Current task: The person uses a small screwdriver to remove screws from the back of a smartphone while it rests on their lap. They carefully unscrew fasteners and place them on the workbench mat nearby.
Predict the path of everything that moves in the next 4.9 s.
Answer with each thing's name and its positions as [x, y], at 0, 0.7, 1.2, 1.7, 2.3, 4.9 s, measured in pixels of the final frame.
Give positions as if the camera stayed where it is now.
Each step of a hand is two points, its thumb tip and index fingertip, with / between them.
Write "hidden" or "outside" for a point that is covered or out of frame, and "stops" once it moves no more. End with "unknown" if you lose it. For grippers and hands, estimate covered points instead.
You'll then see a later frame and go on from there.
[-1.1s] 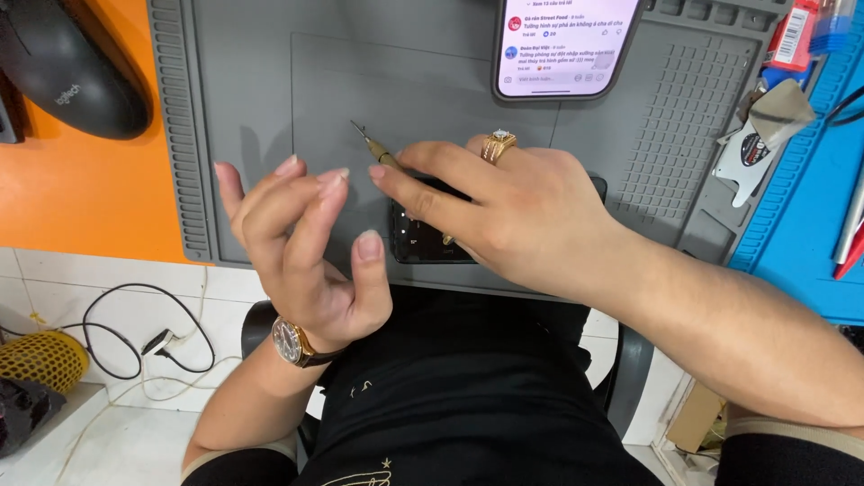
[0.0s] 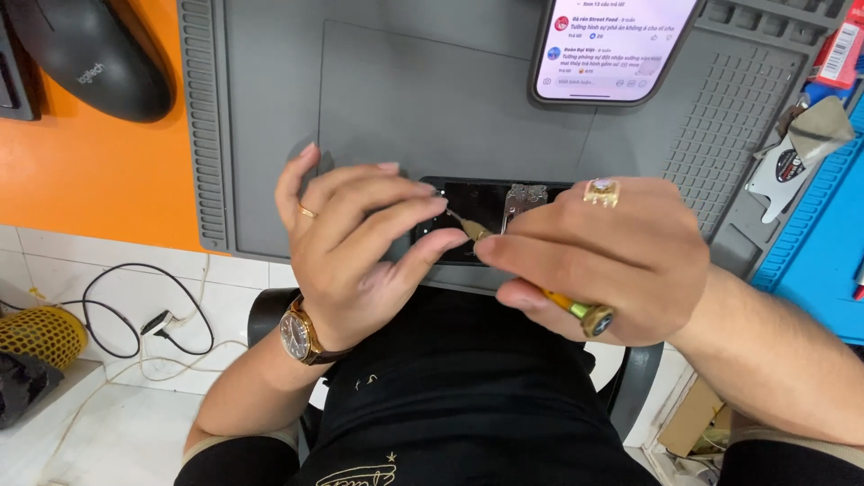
gold precision screwdriver: [540, 285] [542, 301] [542, 307] [534, 301] [529, 294] [744, 176]
black disassembled phone with silver hinge: [513, 219] [513, 219] [513, 219] [513, 219] [513, 219] [495, 196]
left hand: [463, 232]/[442, 212] [455, 206]/[452, 213] [460, 209]/[453, 217] [459, 211]/[452, 219] [460, 211]/[451, 218] [477, 226]/[474, 181]
right hand: [497, 283]/[488, 256] [500, 293]/[490, 273] [498, 300]/[491, 277] [490, 295]/[484, 272] [486, 288]/[482, 266] [786, 174]/[751, 180]

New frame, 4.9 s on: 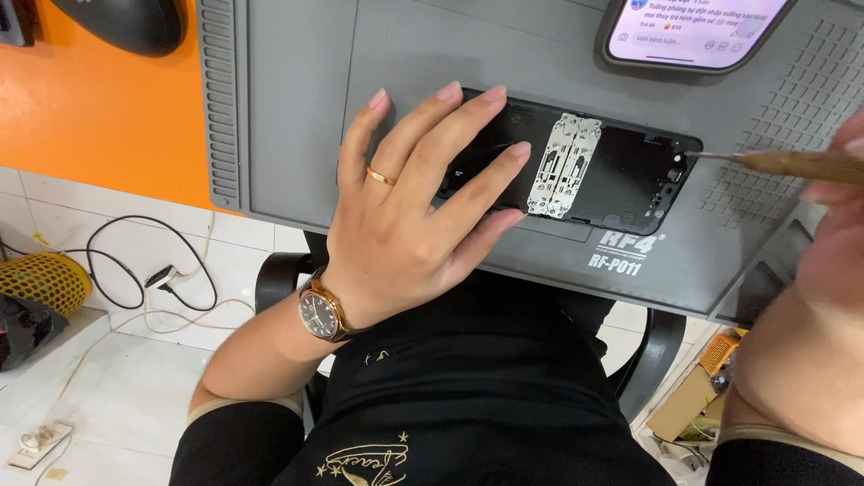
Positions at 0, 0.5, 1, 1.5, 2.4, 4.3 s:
gold precision screwdriver: [807, 165] [721, 152] [687, 204] [631, 237] [614, 248] hidden
black disassembled phone with silver hinge: [564, 165] [560, 164] [562, 164] [562, 163] [548, 175] [597, 159]
left hand: [522, 200]/[522, 149] [522, 208]/[518, 168] [525, 210]/[521, 166] [524, 208]/[521, 166] [512, 215]/[512, 174] [533, 216]/[539, 171]
right hand: [858, 165]/[814, 169] [812, 153]/[741, 133] [649, 216]/[624, 177] [591, 244]/[587, 218] [611, 202]/[601, 250] [805, 45]/[787, 35]

